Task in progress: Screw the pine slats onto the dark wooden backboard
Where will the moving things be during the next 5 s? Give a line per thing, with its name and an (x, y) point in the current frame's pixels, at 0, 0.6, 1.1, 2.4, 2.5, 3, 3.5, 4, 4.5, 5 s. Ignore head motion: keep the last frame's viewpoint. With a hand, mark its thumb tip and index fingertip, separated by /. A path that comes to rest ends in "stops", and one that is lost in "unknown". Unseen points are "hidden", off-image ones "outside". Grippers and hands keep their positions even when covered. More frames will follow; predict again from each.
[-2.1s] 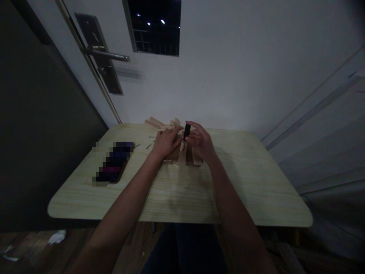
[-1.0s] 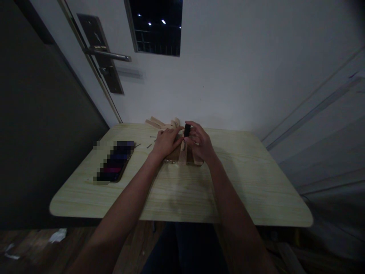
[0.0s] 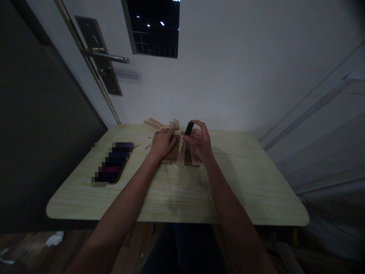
black-handled screwdriver: (189, 130) (198, 129) (206, 129) (199, 130) stops
dark wooden backboard: (179, 154) (178, 150) (184, 145) (180, 145) stops
curved pine slat: (162, 126) (162, 126) (162, 126) (162, 126) (162, 126) (162, 126) (162, 126) (165, 127) (173, 135) (177, 143)
left hand: (177, 137)/(178, 130) (169, 135)/(164, 135) (167, 133)/(168, 128) (142, 134)/(147, 126) (143, 134)/(148, 128) (156, 130)/(156, 122) (152, 131)/(155, 128) (154, 125)/(160, 124) (167, 139)/(171, 137) (175, 154)/(182, 146)
right hand: (184, 137)/(191, 122) (195, 132)/(197, 125) (203, 131)/(204, 124) (198, 133)/(198, 126) stops

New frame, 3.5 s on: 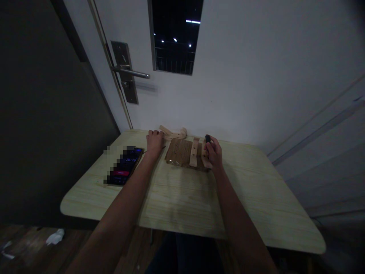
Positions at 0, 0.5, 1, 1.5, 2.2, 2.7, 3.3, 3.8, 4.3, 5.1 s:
curved pine slat: (173, 134) (176, 135) (184, 144) (188, 152) (183, 152) (187, 151) stops
left hand: (161, 138)/(164, 135) (165, 132)/(170, 131) (176, 146)/(180, 145) (185, 162)/(190, 155) (183, 150)/(186, 143) (186, 150)/(187, 143) stops

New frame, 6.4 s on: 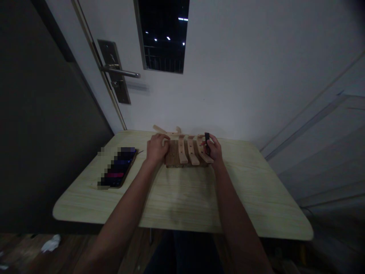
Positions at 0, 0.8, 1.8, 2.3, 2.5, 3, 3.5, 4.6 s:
small dark screw: hidden (158, 146) (181, 141) (182, 142) (182, 142) (182, 143) (182, 143) hidden
left hand: (166, 142)/(169, 140) (158, 147)/(159, 147) (179, 143)/(184, 141) (181, 143)/(184, 143) (182, 143)/(185, 143) (182, 144)/(184, 143) (182, 144)/(184, 143) (181, 152)/(185, 144)

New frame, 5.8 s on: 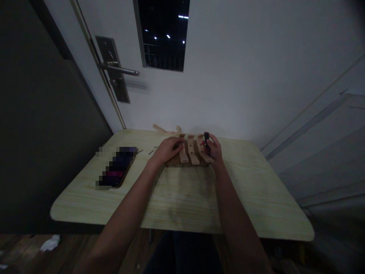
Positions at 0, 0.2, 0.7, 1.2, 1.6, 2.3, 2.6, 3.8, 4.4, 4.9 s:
black-handled screwdriver: (206, 138) (206, 138) (207, 138) (206, 138) (208, 137) (194, 126) (192, 126) (186, 126) stops
right hand: (206, 139)/(205, 135) (206, 139)/(205, 135) (206, 139)/(205, 135) (206, 140)/(205, 135) (207, 139)/(206, 134) (190, 127)/(195, 123) (188, 127)/(193, 124) (185, 123)/(181, 117) (183, 123)/(183, 120) (183, 124)/(180, 118)

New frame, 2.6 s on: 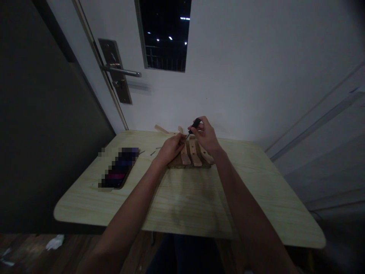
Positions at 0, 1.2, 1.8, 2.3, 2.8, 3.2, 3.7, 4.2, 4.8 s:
black-handled screwdriver: (194, 126) (188, 127) (187, 127) stops
right hand: (190, 127)/(195, 125) (187, 123)/(183, 117) (185, 124)/(185, 121) (185, 125)/(182, 119) (186, 126)/(182, 119) (185, 127)/(180, 119) (184, 128)/(178, 119) (184, 129)/(176, 121) (182, 130)/(178, 124)

